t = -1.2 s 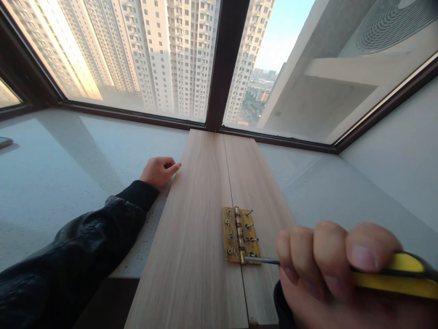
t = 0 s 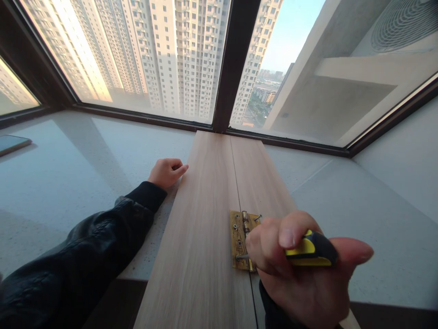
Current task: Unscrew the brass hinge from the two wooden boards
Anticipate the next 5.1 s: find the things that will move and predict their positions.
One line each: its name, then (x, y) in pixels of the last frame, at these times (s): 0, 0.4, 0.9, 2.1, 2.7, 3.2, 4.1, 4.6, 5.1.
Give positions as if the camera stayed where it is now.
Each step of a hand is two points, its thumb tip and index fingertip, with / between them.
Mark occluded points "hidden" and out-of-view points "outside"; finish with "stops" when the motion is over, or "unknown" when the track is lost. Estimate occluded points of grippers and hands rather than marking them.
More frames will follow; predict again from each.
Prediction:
yellow and black screwdriver: (296, 250) (305, 265) (306, 258) (320, 273) (320, 279) (316, 277) (332, 288) (317, 283) (316, 267)

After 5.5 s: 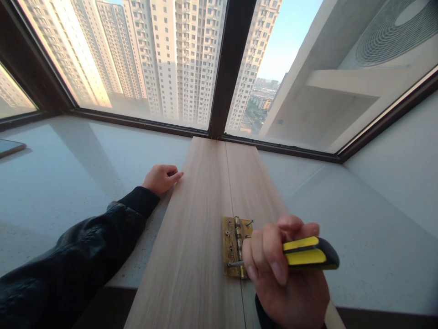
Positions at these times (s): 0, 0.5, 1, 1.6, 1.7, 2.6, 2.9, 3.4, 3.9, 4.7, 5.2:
yellow and black screwdriver: (292, 254) (281, 254) (280, 258) (280, 242) (282, 239) (287, 245) (280, 242) (279, 242) (285, 243) (339, 256) (321, 260)
right hand: (334, 233)/(292, 232) (344, 251)/(278, 239) (338, 269)/(276, 244) (319, 235)/(272, 216) (323, 230)/(276, 218) (323, 228)/(277, 224) (324, 246)/(272, 231) (323, 242)/(268, 222) (321, 232)/(270, 228) (402, 265)/(320, 243) (391, 270)/(294, 267)

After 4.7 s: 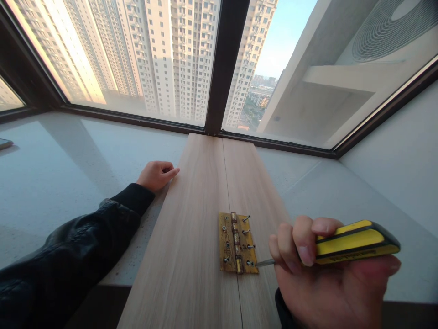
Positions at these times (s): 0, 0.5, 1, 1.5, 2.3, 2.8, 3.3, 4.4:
yellow and black screwdriver: (334, 247) (316, 251) (277, 230) (264, 236) (268, 244) (294, 243) (274, 256) (291, 260)
right hand: (398, 253)/(316, 235) (387, 259)/(289, 259) (326, 231)/(260, 236) (287, 246)/(244, 230) (288, 252)/(282, 239) (383, 249)/(302, 226) (325, 238)/(274, 249) (358, 228)/(285, 261)

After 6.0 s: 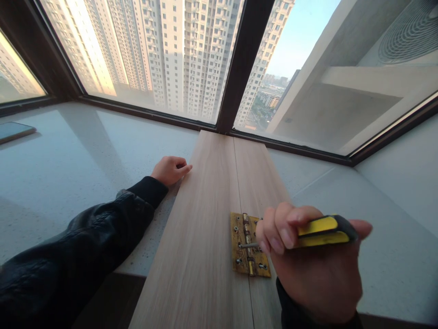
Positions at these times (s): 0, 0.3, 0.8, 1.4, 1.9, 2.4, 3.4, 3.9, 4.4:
yellow and black screwdriver: (305, 235) (315, 199) (287, 201) (263, 196) (279, 205) (279, 203) (280, 202) (279, 202) (276, 200)
right hand: (373, 219)/(295, 229) (345, 173)/(308, 195) (313, 173)/(284, 194) (282, 186)/(268, 178) (328, 184)/(270, 189) (326, 176)/(276, 199) (330, 192)/(282, 193) (324, 180)/(274, 187) (314, 188)/(277, 183)

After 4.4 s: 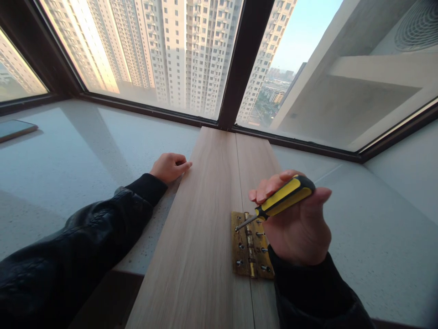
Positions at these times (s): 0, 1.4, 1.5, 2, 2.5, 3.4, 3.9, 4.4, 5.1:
right hand: (324, 187)/(281, 180) (324, 190)/(277, 178) (324, 183)/(277, 186) (318, 190)/(284, 181) (298, 195)/(281, 191) (281, 199)/(273, 192) (291, 189)/(267, 181) (287, 194)/(277, 178) (292, 195)/(273, 187)

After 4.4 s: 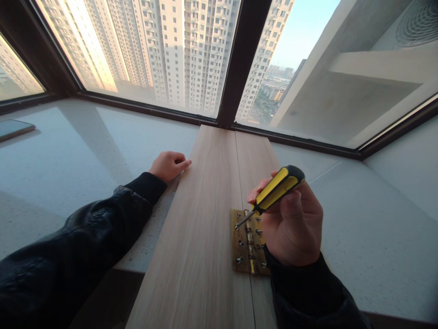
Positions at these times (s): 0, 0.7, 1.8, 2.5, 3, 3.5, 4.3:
yellow and black screwdriver: (274, 192) (276, 193) (275, 193) (279, 190) (281, 193) (290, 199) (279, 195)
right hand: (287, 190)/(276, 175) (292, 192)/(273, 184) (283, 193)/(276, 174) (298, 183)/(279, 172) (291, 193)/(286, 173) (289, 206)/(282, 186) (289, 201)/(278, 181)

